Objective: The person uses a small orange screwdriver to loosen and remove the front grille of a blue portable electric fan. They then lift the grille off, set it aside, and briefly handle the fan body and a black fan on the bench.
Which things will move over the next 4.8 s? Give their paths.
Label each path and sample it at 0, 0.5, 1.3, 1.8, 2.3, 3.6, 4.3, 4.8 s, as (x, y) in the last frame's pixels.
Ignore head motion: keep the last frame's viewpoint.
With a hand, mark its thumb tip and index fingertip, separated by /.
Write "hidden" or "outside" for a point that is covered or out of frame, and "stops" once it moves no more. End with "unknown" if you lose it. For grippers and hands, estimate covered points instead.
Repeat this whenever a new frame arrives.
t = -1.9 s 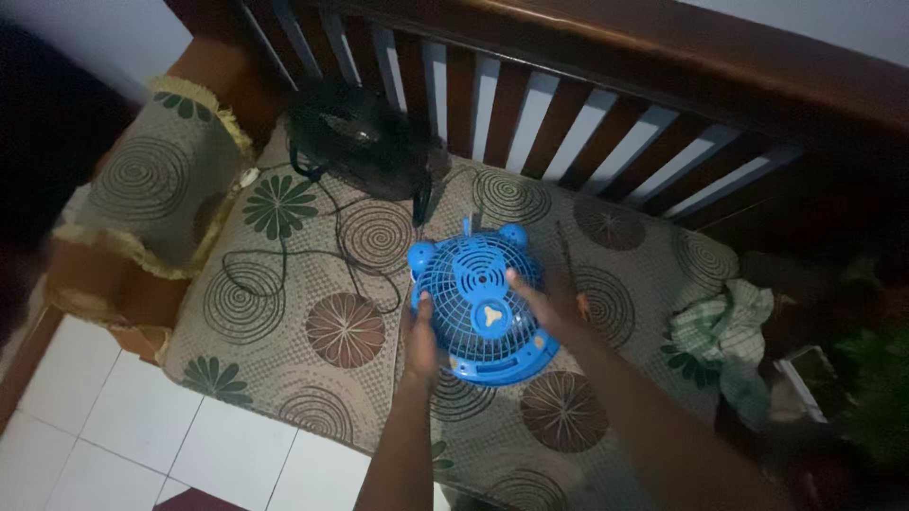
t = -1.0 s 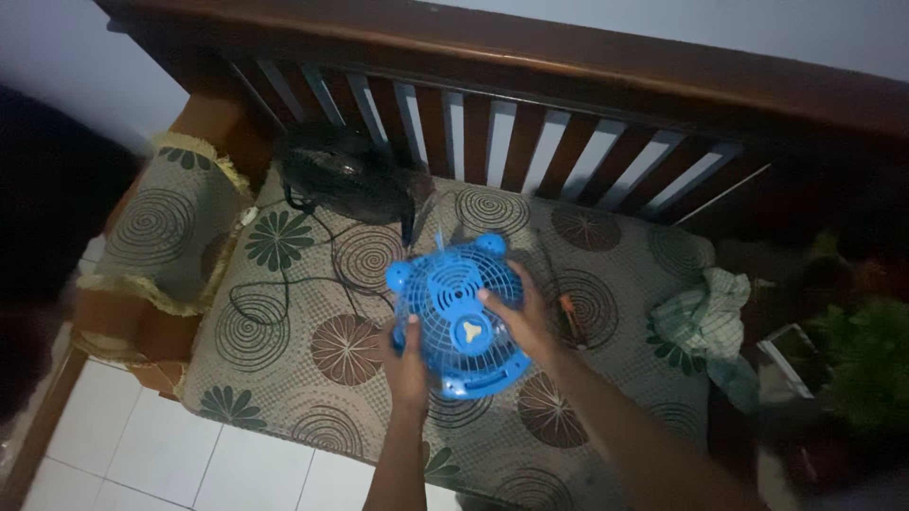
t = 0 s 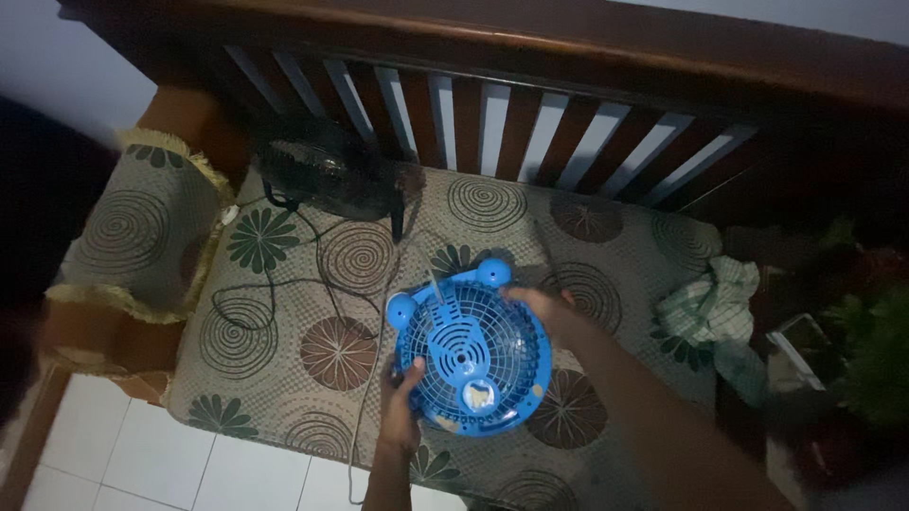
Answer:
blue domed fan grille housing: (470, 352) (474, 340) (644, 370) (694, 429) (669, 395) (688, 397) (674, 399) (674, 399)
blue fan cover with white grille: (472, 363) (472, 345) (472, 345) (472, 345) (472, 345) (472, 345) (460, 326) (463, 331)
left hand: (418, 363)/(400, 352) (421, 341)/(412, 328) (600, 348)/(524, 327) (660, 429)/(590, 394) (646, 408)/(582, 373) (548, 383)/(518, 341) (487, 392)/(490, 349) (494, 386)/(489, 352)
right hand: (501, 291)/(493, 313) (511, 272)/(495, 293) (709, 296)/(669, 301) (752, 389)/(727, 377) (710, 360)/(699, 350) (638, 380)/(666, 353) (523, 364)/(502, 328) (536, 362)/(510, 330)

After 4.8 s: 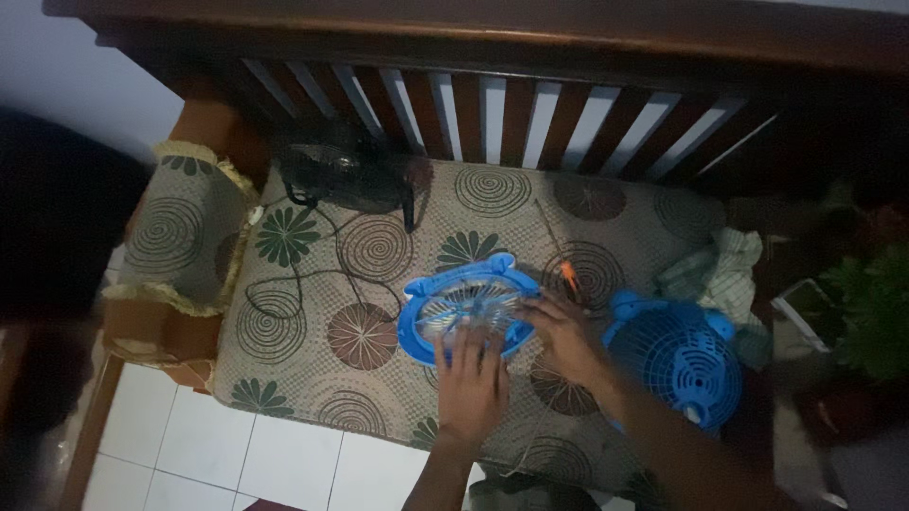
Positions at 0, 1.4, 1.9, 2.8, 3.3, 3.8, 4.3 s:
blue fan cover with white grille: (469, 312) (579, 214) (586, 263) (541, 259) (490, 339) stops
left hand: (502, 364)/(495, 331) (483, 382)/(465, 347) (504, 402)/(482, 362) (461, 344)/(445, 326) (440, 369)/(433, 361) (453, 377)/(416, 352) (457, 388)/(429, 354)
right hand: (543, 342)/(516, 312) (658, 246)/(641, 258) (656, 286)/(651, 303) (600, 324)/(600, 309) (538, 408)/(519, 390) (541, 421)/(520, 387) (548, 399)/(528, 370)

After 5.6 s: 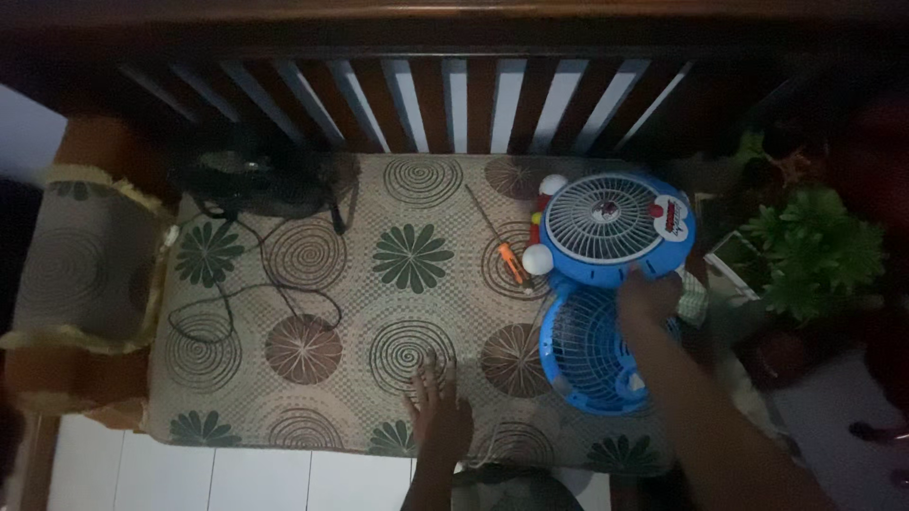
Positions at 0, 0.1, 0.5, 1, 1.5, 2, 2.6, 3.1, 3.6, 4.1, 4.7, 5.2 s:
orange screwdriver: (507, 255) (507, 255) (507, 255) (497, 251) (511, 250) (417, 237) (453, 263) (453, 247) (438, 246) (397, 232) (264, 248) (224, 358)
black metal fan: (259, 175) (259, 175) (259, 175) (259, 175) (259, 175) (255, 174) (275, 192) (326, 297) (364, 301) (352, 304) (334, 312) (328, 305)
left hand: (465, 401)/(449, 366) (465, 388)/(449, 351) (457, 327)/(436, 289) (355, 260)/(328, 222) (241, 207)/(240, 124) (240, 202)/(261, 133) (257, 241)/(226, 173) (294, 306)/(286, 312) (350, 342)/(334, 365) (372, 339)/(307, 339) (374, 331)/(334, 307) (367, 328)/(324, 309)
right hand: (649, 262)/(662, 263) (648, 264)/(672, 262) (528, 287)/(539, 242) (509, 296)/(514, 255) (509, 275)/(521, 264) (402, 270)/(412, 257) (450, 304)/(455, 287) (450, 279)/(455, 259) (450, 281)/(433, 249) (392, 234)/(400, 216) (252, 259)/(261, 230) (230, 375)/(223, 351)

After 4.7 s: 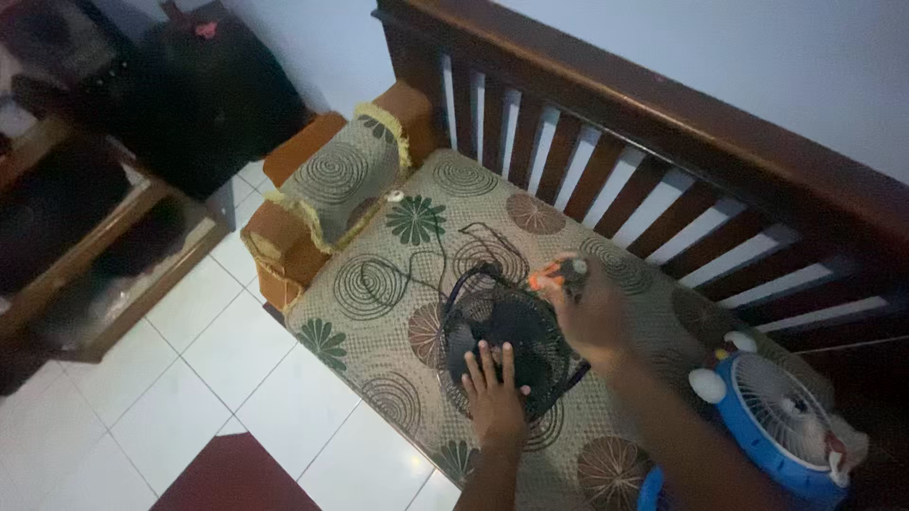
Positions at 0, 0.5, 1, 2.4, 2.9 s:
orange screwdriver: (548, 278) (456, 336) (452, 342) (445, 338) (446, 336)
left hand: (527, 385)/(505, 344) (528, 379)/(500, 341) (531, 376)/(502, 341) (488, 415)/(464, 376) (490, 415)/(464, 375)
right hand: (537, 281)/(552, 264) (451, 352)/(452, 329) (448, 353)/(451, 330) (437, 354)/(440, 327) (438, 352)/(445, 325)

